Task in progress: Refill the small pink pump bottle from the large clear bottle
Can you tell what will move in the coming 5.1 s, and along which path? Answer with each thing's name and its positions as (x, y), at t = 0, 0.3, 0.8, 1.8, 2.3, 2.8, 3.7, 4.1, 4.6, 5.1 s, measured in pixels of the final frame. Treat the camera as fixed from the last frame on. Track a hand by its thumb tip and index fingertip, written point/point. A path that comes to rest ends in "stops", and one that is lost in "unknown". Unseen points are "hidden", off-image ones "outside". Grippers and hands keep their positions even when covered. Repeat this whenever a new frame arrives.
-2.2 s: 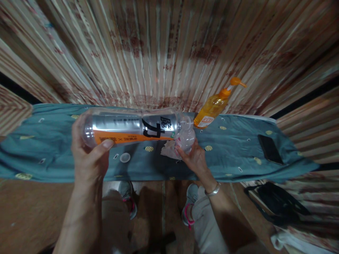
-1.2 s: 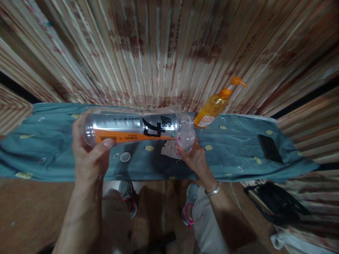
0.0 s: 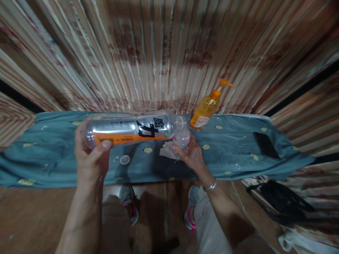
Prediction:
left hand: (113, 142)/(92, 118) (115, 143)/(92, 119) (115, 145)/(93, 120) (118, 140)/(94, 115) (121, 140)/(95, 113) (120, 141)/(95, 114) stops

